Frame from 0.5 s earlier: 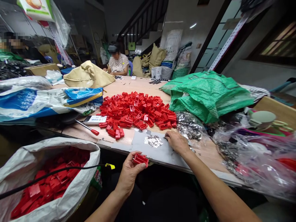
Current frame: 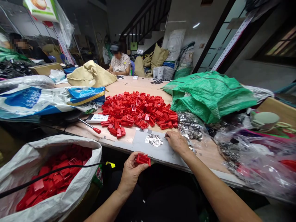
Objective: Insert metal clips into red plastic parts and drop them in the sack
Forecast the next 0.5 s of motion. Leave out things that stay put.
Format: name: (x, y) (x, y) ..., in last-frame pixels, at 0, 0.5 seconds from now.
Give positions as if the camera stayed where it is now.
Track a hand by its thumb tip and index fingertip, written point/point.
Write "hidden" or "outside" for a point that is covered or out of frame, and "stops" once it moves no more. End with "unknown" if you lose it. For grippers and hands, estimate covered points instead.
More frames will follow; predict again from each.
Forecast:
small metal clips: (166, 138) (170, 147)
right hand: (168, 137)/(166, 137) (172, 143)/(169, 143)

